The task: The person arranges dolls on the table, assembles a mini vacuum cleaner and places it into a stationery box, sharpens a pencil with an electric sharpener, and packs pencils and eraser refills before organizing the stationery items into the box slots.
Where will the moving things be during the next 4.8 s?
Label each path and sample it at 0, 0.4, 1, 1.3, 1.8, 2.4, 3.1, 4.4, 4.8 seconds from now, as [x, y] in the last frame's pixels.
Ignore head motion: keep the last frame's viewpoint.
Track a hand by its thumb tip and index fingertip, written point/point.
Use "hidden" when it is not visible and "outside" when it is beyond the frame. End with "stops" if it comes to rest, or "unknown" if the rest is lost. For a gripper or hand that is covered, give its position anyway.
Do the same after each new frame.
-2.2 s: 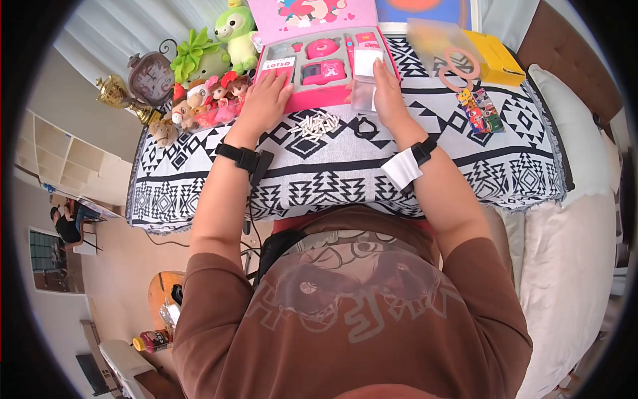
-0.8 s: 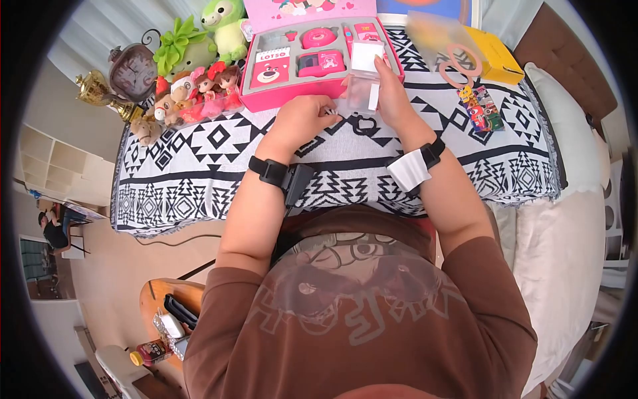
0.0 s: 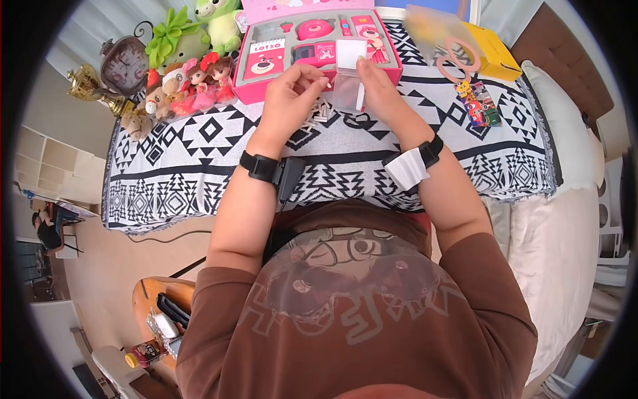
white eraser refill: [329, 85] [340, 103] [342, 104] [343, 99] [347, 94] [345, 97] hidden [345, 97] [345, 97]
white eraser refill: hidden hidden hidden hidden hidden [334, 88] [345, 107] hidden [326, 82]
left hand: [325, 84]/[322, 80] [338, 100]/[336, 96] [340, 104]/[341, 98] [338, 100]/[340, 94] [330, 108]/[331, 99] [329, 86]/[327, 82] [342, 106]/[342, 100] [327, 105]/[322, 96] [325, 87]/[325, 82]
right hand: [358, 59]/[338, 69] [355, 61]/[339, 71] [356, 61]/[337, 71] [360, 58]/[339, 69] [374, 51]/[346, 64] [365, 54]/[344, 65] [357, 59]/[339, 67] [370, 53]/[343, 66] [367, 54]/[344, 63]

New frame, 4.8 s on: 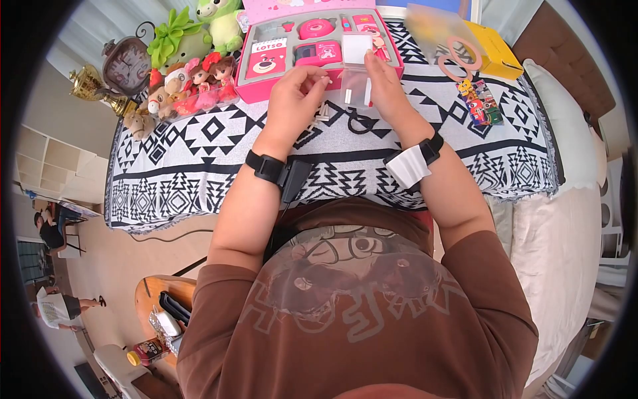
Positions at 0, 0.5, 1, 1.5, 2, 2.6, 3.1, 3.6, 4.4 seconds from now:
white eraser refill: [347, 96] [347, 97] [347, 98] [347, 99] [347, 95] [344, 89] [341, 84] hidden hidden
white eraser refill: [328, 81] [349, 102] [349, 102] [351, 99] [352, 95] [348, 90] [345, 85] hidden hidden
white eraser refill: hidden hidden hidden hidden hidden hidden [329, 78] [343, 95] [341, 91]
left hand: [326, 86]/[327, 80] [342, 102]/[347, 96] [346, 105]/[348, 97] [346, 100]/[341, 81] [329, 82]/[333, 90] [327, 107]/[323, 103] [327, 81]/[325, 76] [339, 96]/[340, 91] [340, 100]/[341, 88]
right hand: [368, 53]/[345, 62] [362, 57]/[342, 67] [363, 56]/[342, 67] [362, 56]/[343, 66] [375, 49]/[347, 63] [377, 48]/[344, 57] [365, 52]/[337, 64] [353, 60]/[333, 72] [353, 60]/[330, 73]

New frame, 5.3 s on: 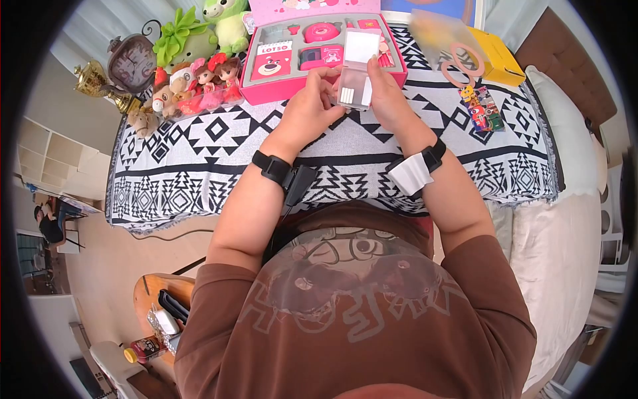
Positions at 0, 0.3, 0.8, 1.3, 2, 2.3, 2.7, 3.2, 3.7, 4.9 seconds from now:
clear plastic refill case with white-labeled lid: [358, 70] [357, 70] [360, 68] [358, 69] [348, 77] [346, 77] [346, 78] [346, 79] [346, 78] [352, 74]
white eraser refill: hidden hidden hidden hidden [336, 87] [347, 105] [348, 107] [349, 103] [349, 102] [354, 100]
left hand: [346, 110]/[333, 77] [344, 108]/[333, 78] [335, 111]/[328, 97] [332, 116]/[329, 108] [333, 90]/[332, 85] [344, 104]/[344, 99] [345, 107]/[346, 100] [345, 108]/[345, 99] [345, 108]/[347, 94] [331, 86]/[331, 84]
right hand: [373, 55]/[340, 73] [369, 58]/[338, 75] [374, 56]/[344, 68] [377, 54]/[344, 68] [361, 63]/[337, 76] [358, 65]/[338, 73] [356, 67]/[336, 76] [358, 65]/[334, 79] [359, 63]/[335, 79] [367, 59]/[341, 71]

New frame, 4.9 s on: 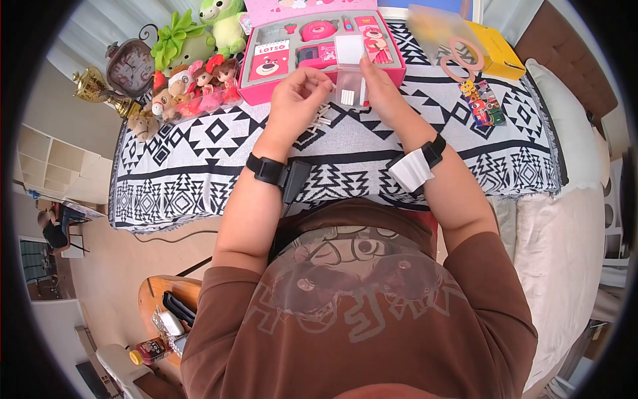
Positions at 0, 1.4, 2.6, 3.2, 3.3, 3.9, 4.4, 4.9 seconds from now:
white eraser refill: [332, 85] [351, 102] [357, 97] [360, 95] [360, 95] hidden hidden hidden
white eraser refill: hidden hidden hidden hidden [331, 106] [342, 90] [354, 102] [354, 101]
left hand: [329, 84]/[328, 82] [347, 107]/[349, 99] [349, 111]/[343, 103] [328, 103]/[324, 99] [328, 108]/[325, 103] [339, 91]/[337, 87] [351, 104]/[349, 100] [350, 106]/[351, 99]

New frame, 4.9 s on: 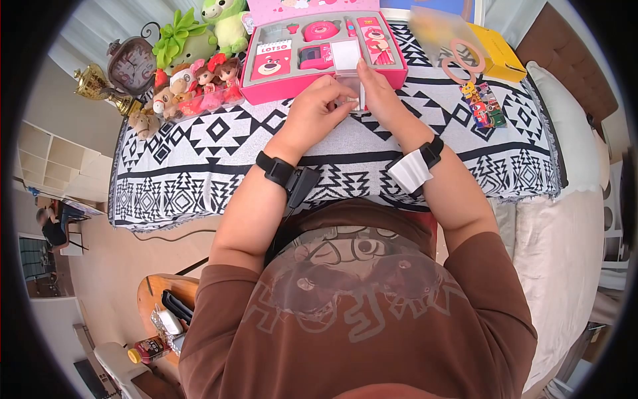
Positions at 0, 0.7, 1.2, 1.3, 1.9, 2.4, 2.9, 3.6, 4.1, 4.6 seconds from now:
white eraser refill: hidden hidden hidden hidden [328, 83] [355, 100] [357, 104] [359, 102] [366, 99] [364, 99]
left hand: [352, 107]/[353, 100] [334, 91]/[332, 85] [330, 121]/[328, 115] [329, 117]/[327, 111] [326, 87]/[328, 83] [350, 104]/[348, 97] [353, 108]/[352, 103] [352, 110]/[355, 99] [332, 108]/[328, 100] [326, 107]/[324, 100]

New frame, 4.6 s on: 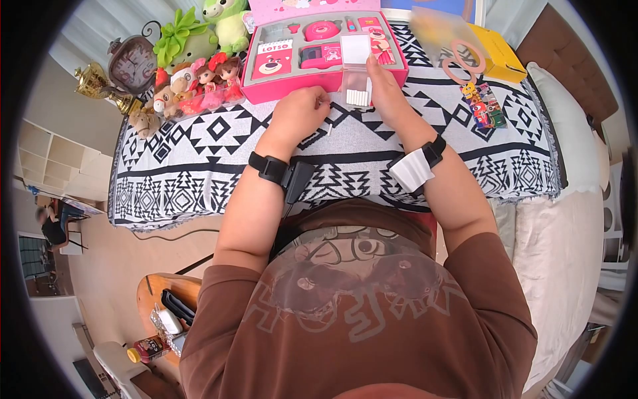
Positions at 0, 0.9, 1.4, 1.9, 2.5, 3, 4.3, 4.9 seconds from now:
white eraser refill: hidden [329, 82] [348, 87] [359, 100] [360, 104] [361, 103] [371, 97] [370, 97]
left hand: [326, 107]/[324, 100] [328, 88]/[330, 81] [346, 94]/[351, 83] [357, 104]/[357, 98] [356, 106]/[356, 101] [356, 106]/[360, 100] [333, 118]/[327, 106] [340, 117]/[333, 115]
right hand: [371, 55]/[344, 66] [383, 51]/[349, 65] [366, 58]/[339, 72] [364, 58]/[339, 76] [363, 59]/[338, 76] [361, 61]/[337, 79] [379, 52]/[349, 63] [378, 52]/[347, 66]

